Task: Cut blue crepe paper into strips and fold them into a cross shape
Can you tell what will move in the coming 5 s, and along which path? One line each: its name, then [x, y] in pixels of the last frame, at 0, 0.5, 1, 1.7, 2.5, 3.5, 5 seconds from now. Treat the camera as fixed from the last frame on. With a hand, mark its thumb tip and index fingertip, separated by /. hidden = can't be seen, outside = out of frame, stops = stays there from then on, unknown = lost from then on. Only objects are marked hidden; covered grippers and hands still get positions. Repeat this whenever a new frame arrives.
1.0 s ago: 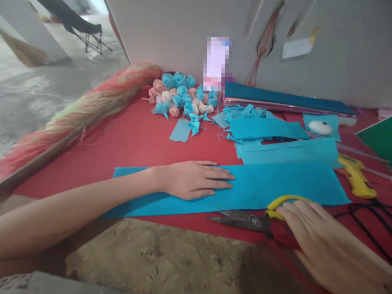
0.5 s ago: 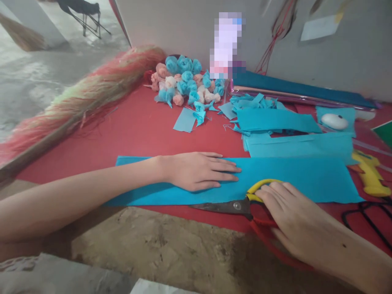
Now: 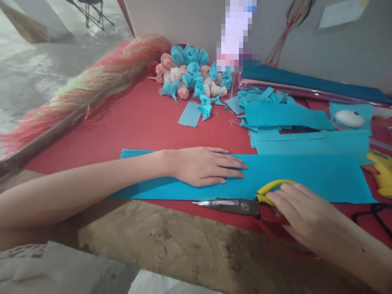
scissors with yellow and red handles: [255, 207] [265, 210] [274, 212] [260, 209] [240, 205] [231, 207] [240, 211]
left hand: [225, 185]/[243, 179] [211, 186]/[231, 183] [208, 190]/[226, 185] [209, 189]/[229, 185] [209, 189]/[228, 184] [210, 190]/[229, 183] [195, 194]/[216, 189]
right hand: [279, 203]/[262, 195] [289, 207]/[270, 197] [301, 224]/[282, 205] [283, 211]/[266, 203] [267, 211]/[252, 201] [256, 209]/[244, 199] [264, 213]/[248, 200]

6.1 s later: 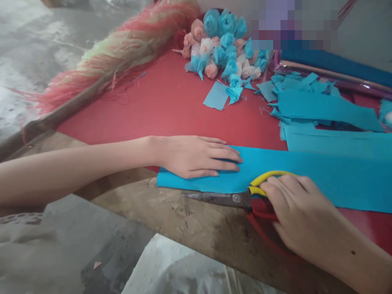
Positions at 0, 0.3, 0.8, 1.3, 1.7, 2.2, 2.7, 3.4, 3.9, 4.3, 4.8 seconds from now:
scissors with yellow and red handles: [247, 199] [245, 200] [242, 202] [237, 202] [241, 204] [221, 198] [218, 199] [210, 207] [355, 138] [334, 118] [346, 114]
long blue crepe paper strip: [285, 167] [283, 167] [282, 169] [280, 169] [281, 170] [280, 169] [280, 170] [280, 171] [282, 172] [268, 162] [262, 160]
left hand: [218, 178]/[238, 174] [219, 178]/[239, 174] [218, 177]/[239, 174] [218, 177]/[238, 171] [219, 178]/[239, 171] [218, 178]/[239, 175] [219, 177]/[240, 174] [218, 177]/[240, 174] [211, 169]/[236, 168] [194, 140]/[222, 146] [180, 125]/[188, 119]
right hand: [275, 202]/[260, 189] [269, 195]/[259, 192] [269, 205]/[256, 196] [263, 195]/[255, 198] [270, 207]/[255, 194] [249, 194]/[243, 197] [249, 196]/[241, 197] [243, 198]/[232, 197] [338, 157]/[331, 150] [323, 128]/[302, 126] outside/[379, 149]

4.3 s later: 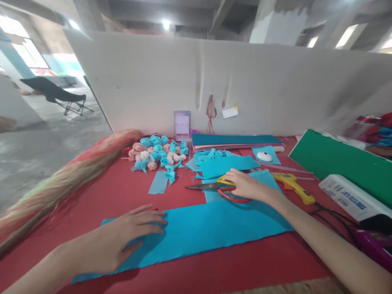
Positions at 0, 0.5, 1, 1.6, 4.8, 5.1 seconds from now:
long blue crepe paper strip: [205, 229] [206, 225] [206, 227] [217, 208] [195, 203] [195, 203]
folded blue crepe paper strip: hidden hidden hidden hidden [244, 224] [240, 215]
left hand: [140, 241]/[166, 234] [131, 225]/[140, 214] [119, 230]/[118, 227] [109, 209]/[107, 207] [194, 228]/[189, 220] [194, 232]/[195, 220]
right hand: [228, 184]/[220, 185] [273, 184]/[262, 182] [283, 202]/[290, 204] [301, 198]/[306, 199] unknown

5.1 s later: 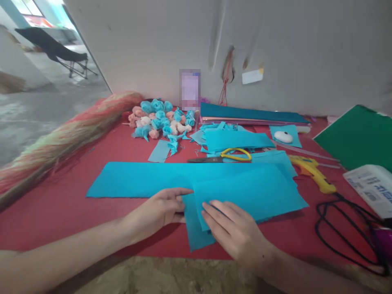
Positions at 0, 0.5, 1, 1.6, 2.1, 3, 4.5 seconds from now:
folded blue crepe paper strip: [245, 194] [242, 200] [241, 202] stops
left hand: [192, 204]/[195, 192] [193, 204]/[195, 191] [195, 204]/[197, 191] [195, 202]/[196, 190] [185, 217]/[194, 191] [189, 232]/[212, 226] [186, 228]/[210, 225]
right hand: [212, 225]/[202, 216] [209, 248]/[193, 233] [206, 251]/[190, 235] [243, 224]/[226, 202] [238, 227]/[222, 206] [237, 231]/[224, 204] [270, 184]/[275, 185]

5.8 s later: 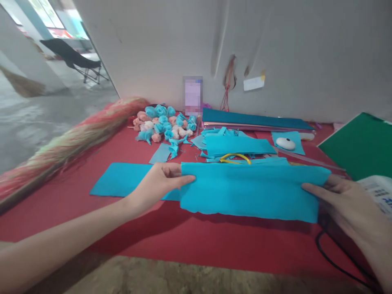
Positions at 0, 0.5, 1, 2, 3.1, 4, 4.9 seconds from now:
folded blue crepe paper strip: [251, 192] [240, 186] [212, 223] [199, 235] [192, 223] [205, 217] [216, 200]
left hand: [199, 180]/[197, 181] [194, 176]/[175, 184] [168, 186]/[177, 176] [239, 192]/[237, 189] [232, 175]/[230, 172] [227, 153]/[223, 157] [229, 196]/[222, 191]
right hand: [296, 187]/[299, 175] [294, 182]/[289, 179] [264, 189]/[255, 185] unknown

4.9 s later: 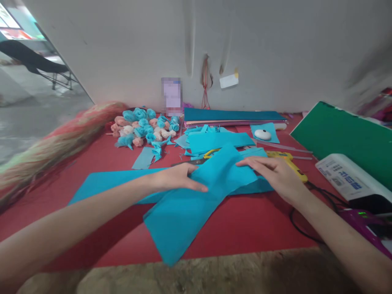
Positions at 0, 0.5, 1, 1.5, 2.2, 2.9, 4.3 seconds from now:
folded blue crepe paper strip: [199, 196] [210, 190] [210, 188] [212, 219] [213, 212] [213, 216] [209, 211]
left hand: [210, 190]/[206, 186] [169, 187]/[167, 175] [169, 184]/[168, 182] [151, 225]/[164, 218] [177, 266]/[185, 266] [171, 272]/[184, 278] [170, 240]/[189, 237]
right hand: [246, 161]/[237, 168] [255, 184]/[250, 174] [255, 187]/[251, 175] [245, 180]/[236, 173] [210, 274]/[203, 269] [213, 282]/[197, 272] outside/[195, 282]

